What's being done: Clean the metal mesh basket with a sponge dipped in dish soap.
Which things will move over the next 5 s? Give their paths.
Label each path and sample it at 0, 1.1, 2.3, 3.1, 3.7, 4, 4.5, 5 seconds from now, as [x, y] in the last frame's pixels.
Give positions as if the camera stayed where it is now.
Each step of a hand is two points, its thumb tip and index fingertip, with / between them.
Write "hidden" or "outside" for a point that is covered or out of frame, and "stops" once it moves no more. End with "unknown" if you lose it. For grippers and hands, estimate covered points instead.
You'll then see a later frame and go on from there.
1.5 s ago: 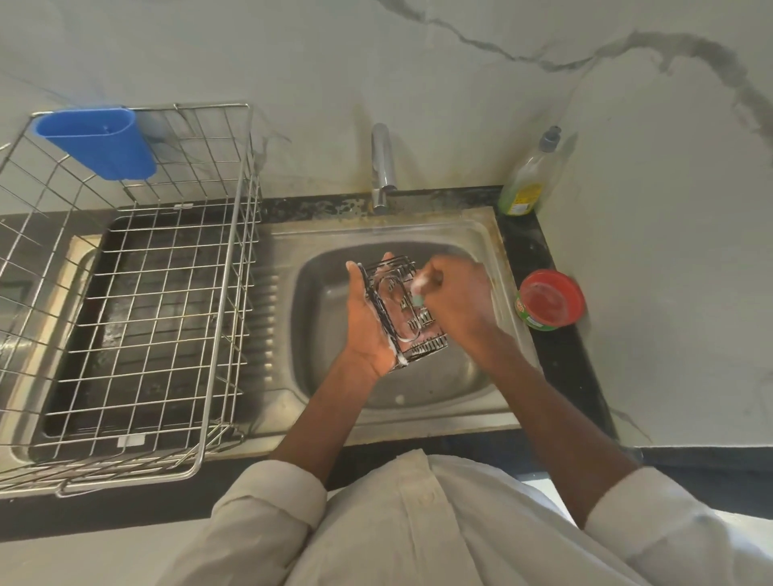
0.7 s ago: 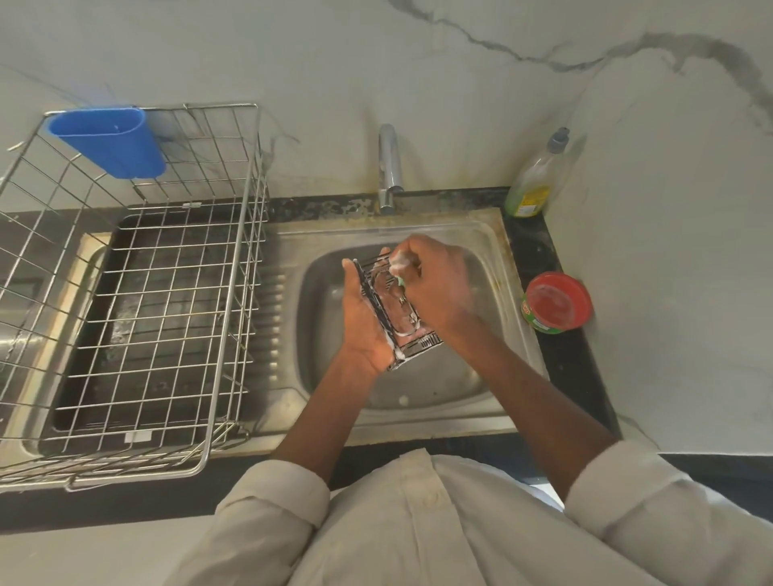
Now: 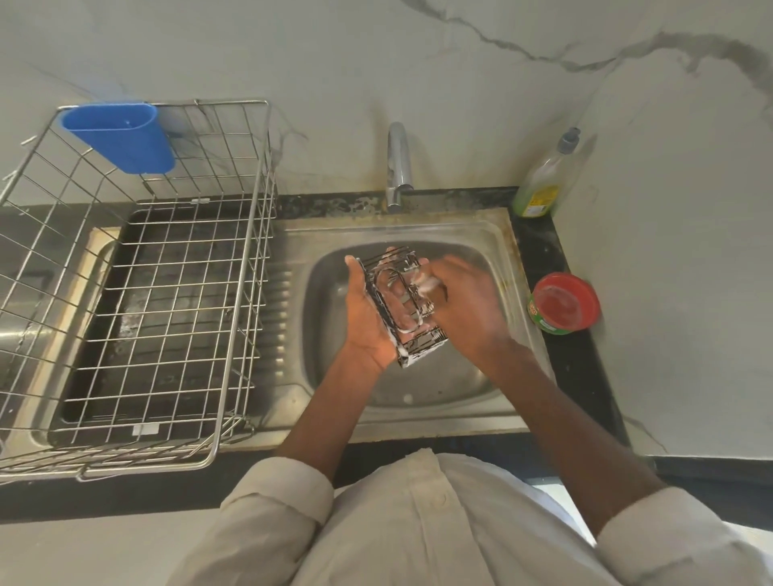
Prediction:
black wire mesh basket: [402, 306] [402, 302] [402, 305] [415, 331] [428, 335] [413, 307] [402, 293] [414, 306]
small green soapy sponge: [425, 285] [428, 284] [416, 297] [394, 290] [396, 249] [444, 247] [419, 287] [440, 245]
left hand: [355, 259]/[418, 270] [373, 257]/[420, 265] [362, 257]/[403, 251] [359, 257]/[428, 275] [385, 259]/[439, 282] [368, 258]/[424, 287] [369, 258]/[408, 280] [415, 286]/[426, 294]
right hand: [441, 295]/[421, 277] [448, 294]/[437, 289] [423, 298]/[420, 295] [404, 292]/[394, 292] [397, 249]/[398, 244] [445, 245]/[441, 239] [440, 295]/[428, 288] [453, 242]/[450, 240]

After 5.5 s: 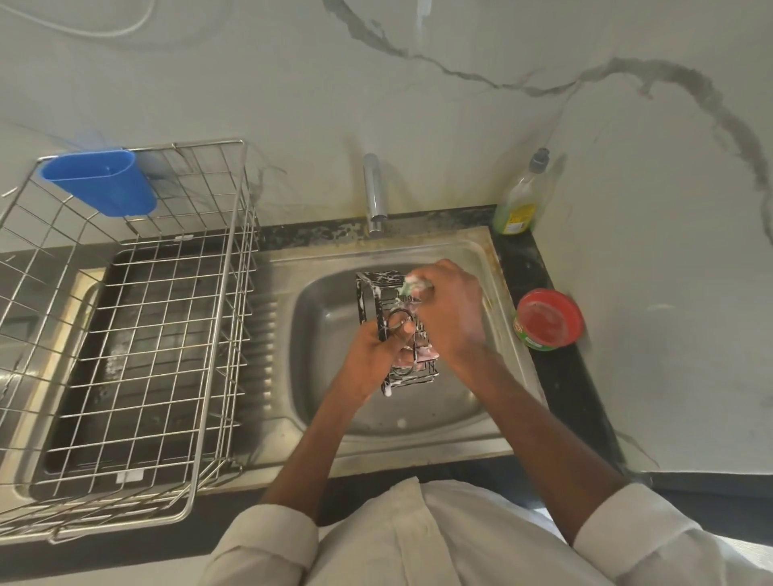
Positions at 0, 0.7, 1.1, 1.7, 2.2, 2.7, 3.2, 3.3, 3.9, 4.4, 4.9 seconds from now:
black wire mesh basket: [397, 329] [395, 325] [404, 354] [389, 333] [395, 323] [410, 334] [413, 327] [417, 328] [414, 334] [408, 331] [401, 322]
small green soapy sponge: [412, 288] [453, 280] [456, 302] [461, 337] [490, 300] [335, 337] [349, 319] [353, 311] [344, 330] [354, 349] [369, 344]
left hand: [412, 324]/[419, 322] [427, 338]/[433, 332] [420, 358]/[429, 352] [328, 322]/[349, 338] [318, 310]/[357, 324] [303, 316]/[364, 320] [306, 309]/[376, 312] [314, 304]/[379, 313] [313, 306]/[373, 319] [301, 311]/[364, 309] [297, 307]/[358, 306]
right hand: [426, 294]/[410, 272] [452, 285]/[436, 282] [410, 320]/[431, 327] [444, 338]/[446, 334] [475, 294]/[471, 291] [347, 333]/[341, 325] [362, 320]/[358, 318] [363, 313]/[355, 310] [354, 340]/[347, 332] [361, 350]/[354, 340] [371, 352]/[367, 340]

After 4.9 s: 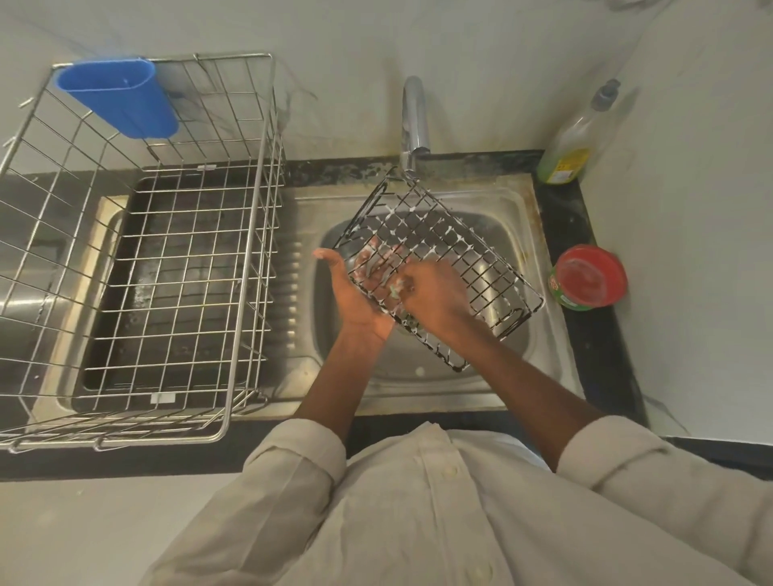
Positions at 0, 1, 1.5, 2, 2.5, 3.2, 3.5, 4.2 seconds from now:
black wire mesh basket: [435, 268] [409, 269] [412, 267] [413, 268] [414, 265] [456, 295] [444, 288] [472, 299]
small green soapy sponge: [399, 290] [402, 316] [413, 344] [423, 341] [434, 330] [382, 263] [407, 309] [422, 251]
left hand: [327, 244]/[390, 249] [306, 255]/[353, 259] [315, 250]/[356, 254] [314, 249]/[357, 252] [313, 244]/[356, 247] [359, 237]/[410, 264] [347, 237]/[402, 257] [379, 231]/[405, 246]
right hand: [400, 297]/[396, 286] [410, 328]/[406, 321] [413, 350]/[412, 336] [428, 350]/[420, 334] [439, 333]/[431, 319] [392, 277]/[389, 270] [420, 317]/[415, 300] [420, 259]/[417, 256]

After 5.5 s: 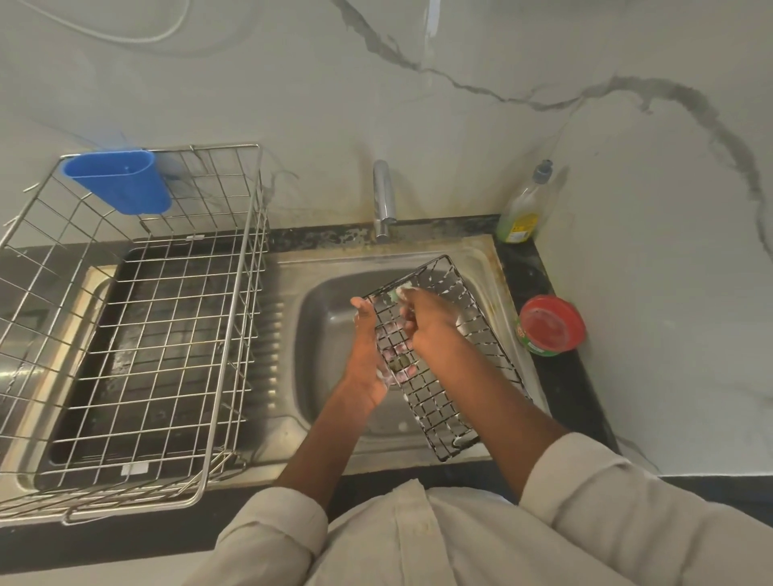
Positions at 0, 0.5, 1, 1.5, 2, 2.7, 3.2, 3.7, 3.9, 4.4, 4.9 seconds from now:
black wire mesh basket: [444, 358] [446, 352] [437, 357] [446, 353] [440, 350] [434, 345] [417, 341] [407, 345] [405, 339] [400, 335] [395, 326]
small green soapy sponge: [402, 291] [431, 278] [444, 276] [389, 314] [412, 314] [391, 347] [426, 343] [414, 359] [409, 365] [396, 382] [391, 374]
left hand: [363, 293]/[386, 299] [374, 289]/[379, 294] [375, 302]/[382, 303] [372, 295]/[390, 303] [366, 293]/[382, 302] [361, 291]/[366, 294] [345, 292]/[358, 299] [337, 296]/[335, 300] [334, 290]/[334, 292] [337, 288]/[340, 282] [338, 282]/[337, 270]
right hand: [403, 295]/[401, 299] [429, 282]/[430, 281] [437, 275]/[433, 280] [403, 316]/[401, 318] [420, 326]/[416, 319] [405, 357]/[398, 354] [435, 357]/[426, 348] [440, 366]/[432, 361] [429, 371]/[424, 363] [410, 390]/[397, 385] [404, 381]/[393, 376]

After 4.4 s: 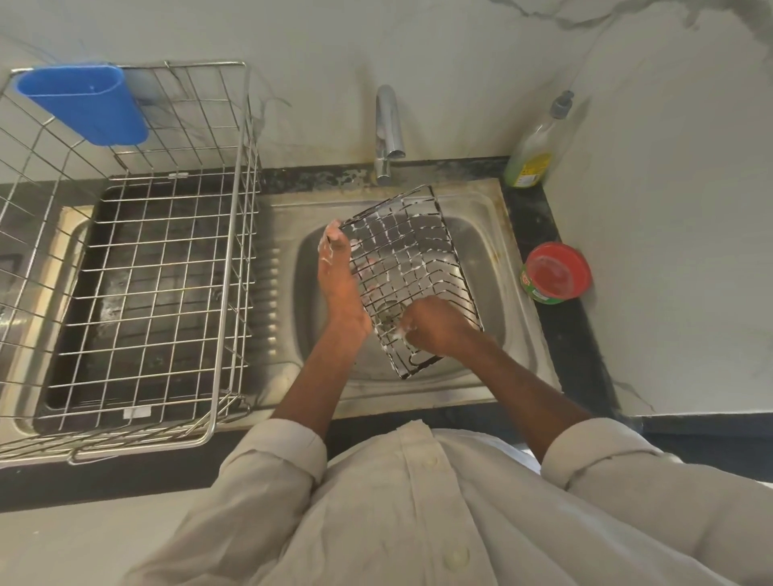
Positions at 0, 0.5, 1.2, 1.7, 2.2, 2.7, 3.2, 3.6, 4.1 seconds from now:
black wire mesh basket: [408, 279] [405, 269] [398, 267] [389, 267] [390, 271] [401, 288] [414, 292] [431, 290] [431, 279]
small green soapy sponge: [400, 329] [395, 321] hidden hidden hidden [413, 320] [402, 246] [407, 238] [416, 230]
left hand: [342, 227]/[343, 223] [345, 218]/[341, 209] [338, 219]/[335, 206] [345, 223]/[324, 213] [343, 222]/[323, 217] [358, 220]/[339, 223] [348, 217]/[323, 245] [373, 218]/[352, 231] [390, 219]/[367, 225]
right hand: [414, 337]/[400, 332] [408, 328]/[396, 323] [442, 314]/[435, 306] [422, 337]/[407, 329] [446, 336]/[430, 323] [441, 328]/[420, 319] [412, 251]/[408, 255] [412, 250]/[408, 252] [415, 223]/[407, 224]

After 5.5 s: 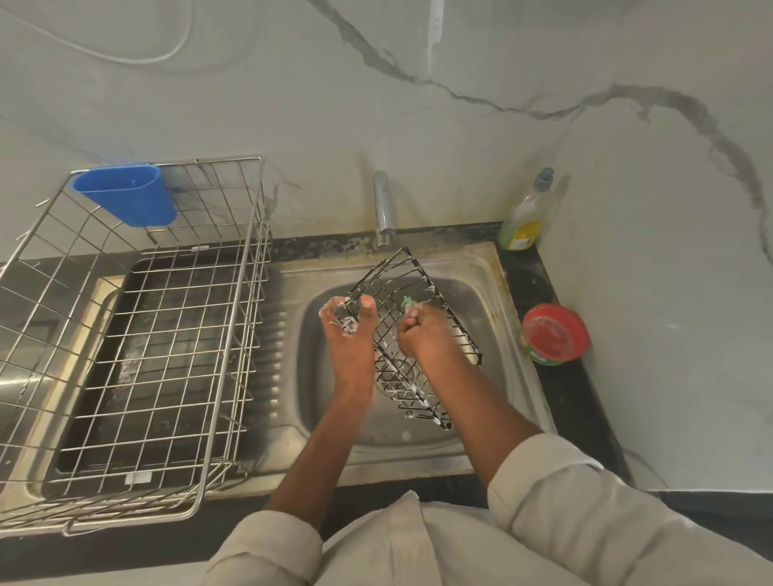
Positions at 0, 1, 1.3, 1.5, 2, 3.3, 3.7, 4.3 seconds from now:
black wire mesh basket: [409, 337] [400, 326] [395, 322] [394, 320] [378, 318] [396, 332] [435, 359] [448, 357]
small green soapy sponge: [409, 306] [441, 313] [439, 311] [435, 319] [446, 294] hidden [401, 342] [419, 326]
left hand: [373, 293]/[348, 295] [345, 297]/[333, 298] [340, 297]/[326, 304] [341, 297]/[323, 300] [340, 290]/[313, 295] [348, 303]/[322, 308] [372, 319]/[372, 324] [374, 311]/[383, 316]
right hand: [421, 301]/[413, 302] [439, 316]/[437, 317] [437, 315]/[436, 313] [435, 324]/[436, 321] [437, 306]/[435, 300] [446, 368]/[445, 377] [393, 348]/[392, 348] [426, 331]/[421, 330]

